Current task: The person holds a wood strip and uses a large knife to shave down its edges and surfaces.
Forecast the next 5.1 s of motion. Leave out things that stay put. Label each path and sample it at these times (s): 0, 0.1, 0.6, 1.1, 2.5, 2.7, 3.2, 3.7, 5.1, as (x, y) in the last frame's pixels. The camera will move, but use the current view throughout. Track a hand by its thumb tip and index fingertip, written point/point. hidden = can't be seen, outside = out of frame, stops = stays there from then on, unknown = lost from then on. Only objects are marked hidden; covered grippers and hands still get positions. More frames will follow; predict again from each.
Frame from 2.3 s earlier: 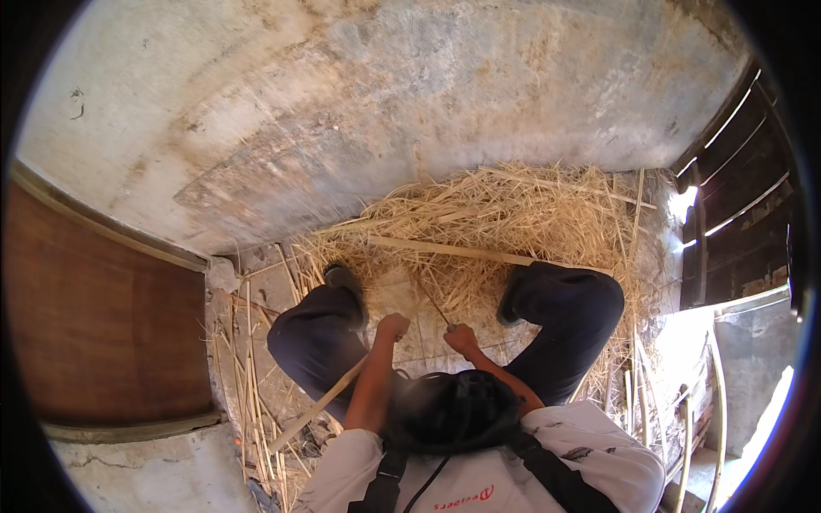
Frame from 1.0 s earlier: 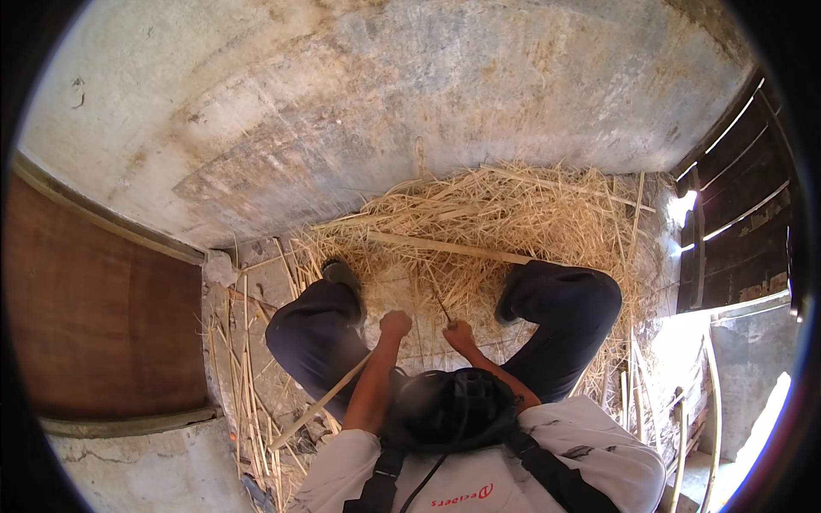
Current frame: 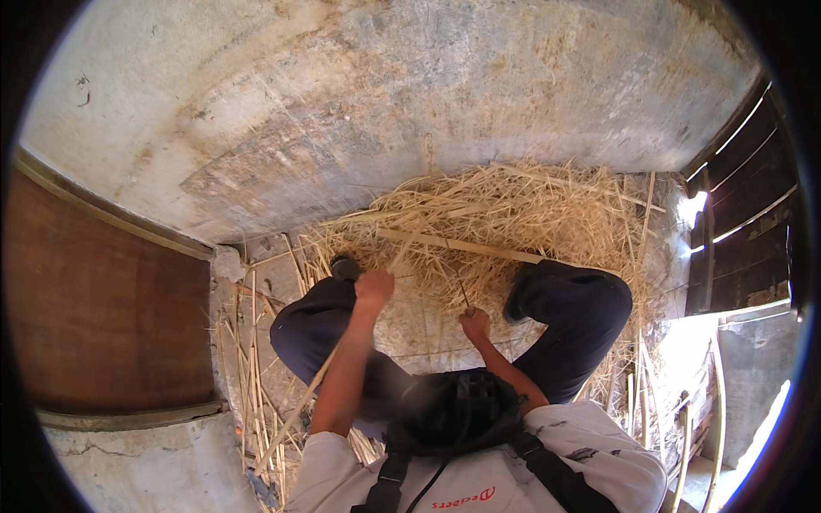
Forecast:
long pale wood strip: (328, 362) (320, 338) (333, 206) (343, 200) (348, 229) (353, 244) (382, 265) (380, 261) (374, 274)
large dark machete: (460, 283) (456, 280) (436, 234) (361, 132) (372, 114) (366, 169) (356, 162) (375, 141) (368, 156)
left hand: (391, 273)/(382, 280) (367, 255)/(356, 265) (344, 186)/(336, 203) (352, 185)/(348, 205) (356, 237)/(347, 253) (356, 262)/(350, 268) (397, 279)/(378, 286) (391, 274)/(379, 281) (383, 286)/(372, 292)
right hand: (462, 314)/(467, 315) (458, 313)/(463, 317) (448, 289)/(454, 283) (429, 150)/(428, 146) (463, 136)/(463, 131) (474, 162)/(473, 153) (476, 164)/(480, 159) (482, 156)/(482, 154) (472, 164)/(467, 156)

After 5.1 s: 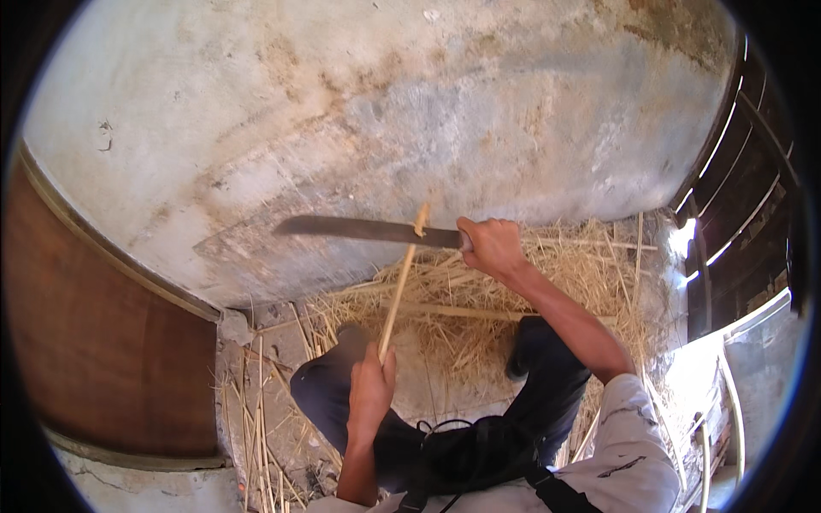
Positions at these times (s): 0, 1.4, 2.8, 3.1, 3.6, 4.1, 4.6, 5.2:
long pale wood strip: (386, 336) (396, 340) (389, 358) (376, 351) (390, 344) (351, 282) (356, 241) (352, 254)
large dark machete: (380, 231) (389, 226) (472, 138) (441, 144) (393, 180) (400, 171) (414, 142) (343, 132)
left hand: (394, 346)/(384, 352) (399, 353)/(393, 360) (386, 389)/(383, 391) (379, 378)/(377, 396) (384, 369)/(390, 392) (358, 291)/(351, 306) (359, 228)/(358, 249) (353, 231)/(361, 251)
right hand: (471, 236)/(467, 229) (475, 230)/(472, 225) (518, 189)/(517, 189) (506, 208)/(504, 205) (466, 253)/(470, 245) (472, 242)/(477, 237) (468, 195)/(474, 192) (408, 168)/(409, 159)

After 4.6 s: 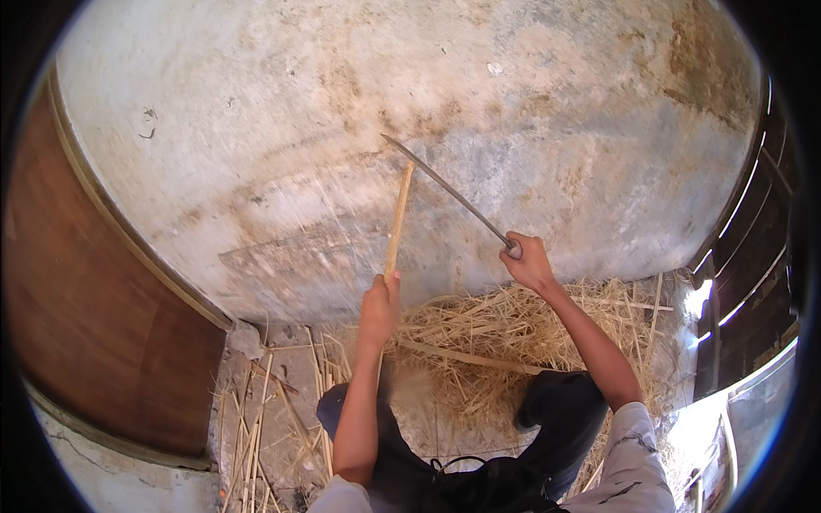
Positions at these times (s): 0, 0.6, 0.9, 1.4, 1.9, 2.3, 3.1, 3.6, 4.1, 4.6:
large dark machete: (454, 194) (385, 173) (399, 171) (390, 189) (393, 180) (387, 201) (386, 228) (395, 184) (389, 210) (399, 184)
right hand: (500, 252)/(506, 249) (444, 218)/(446, 209) (451, 218)/(450, 207) (447, 225)/(445, 215) (449, 225)/(448, 216) (447, 231)/(446, 226) (448, 233)/(445, 231) (449, 226)/(445, 222) stops

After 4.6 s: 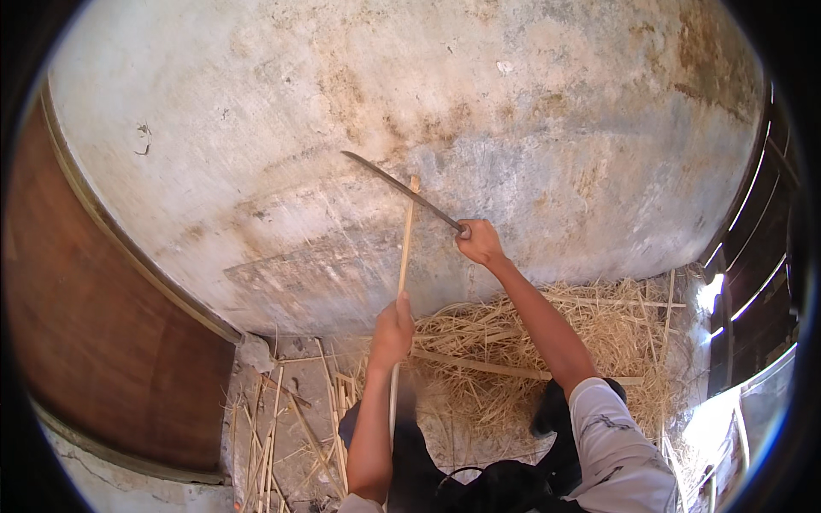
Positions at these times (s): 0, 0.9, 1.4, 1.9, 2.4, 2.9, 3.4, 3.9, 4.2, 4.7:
long pale wood strip: (400, 305) (400, 305) (404, 302) (405, 303) (403, 304) (405, 302) (407, 304) (404, 304) (411, 320) (469, 389)
large dark machete: (409, 192) (405, 224) (409, 190) (407, 209) (403, 193) (409, 206) (408, 190) (408, 191) (426, 179) (481, 289)
left hand: (404, 296)/(408, 320) (401, 298)/(405, 319) (414, 302)/(403, 315) (411, 302)/(400, 315) (413, 304)/(401, 318) (411, 303)/(400, 317) (415, 302)/(406, 318) (413, 301)/(405, 318) (421, 326)/(413, 332) (470, 418)/(465, 408)
right hand: (461, 239)/(458, 233) (456, 234)/(454, 229) (469, 231)/(465, 223) (457, 233)/(455, 226) (461, 232)/(460, 225) (460, 235)/(456, 228) (464, 228)/(462, 221) (464, 232)/(459, 226) (486, 240)/(487, 234) (550, 326)/(550, 317)

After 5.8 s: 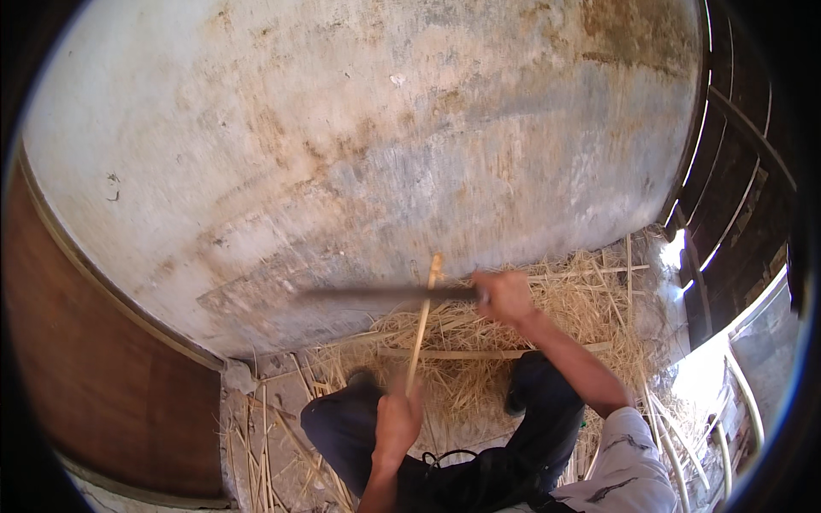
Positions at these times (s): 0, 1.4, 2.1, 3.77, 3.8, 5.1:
long pale wood strip: (412, 372) (403, 370) (399, 379) (409, 380) (410, 380) (358, 295)
large dark machete: (400, 294) (367, 340) (366, 339) (446, 198) (445, 199) (366, 224)
left hand: (417, 383)/(412, 378) (404, 388)/(401, 386) (399, 387)/(398, 392) (411, 404)/(411, 393) (410, 404)/(412, 393) (361, 284)/(362, 295)
right hand: (482, 296)/(479, 292) (458, 317)/(453, 307) (451, 320)/(450, 313) (458, 295)/(461, 299) (457, 295)/(460, 298) (432, 255)/(439, 250)

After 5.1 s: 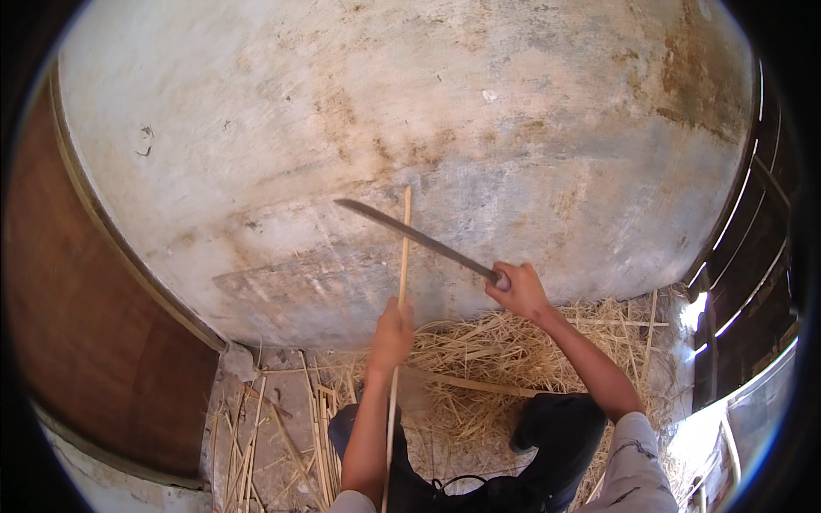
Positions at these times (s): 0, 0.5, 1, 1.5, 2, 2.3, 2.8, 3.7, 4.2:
large dark machete: (423, 240) (374, 203) (382, 197) (370, 213) (370, 214) (359, 226) (384, 205) (379, 225) (385, 214)
right hand: (487, 285)/(493, 281) (442, 236)/(445, 231) (439, 233)/(443, 229) (437, 240)/(442, 235) (434, 240)/(437, 235) (436, 242)/(439, 238) (443, 235)/(447, 232) (438, 245)/(440, 240) (447, 245)/(449, 241)

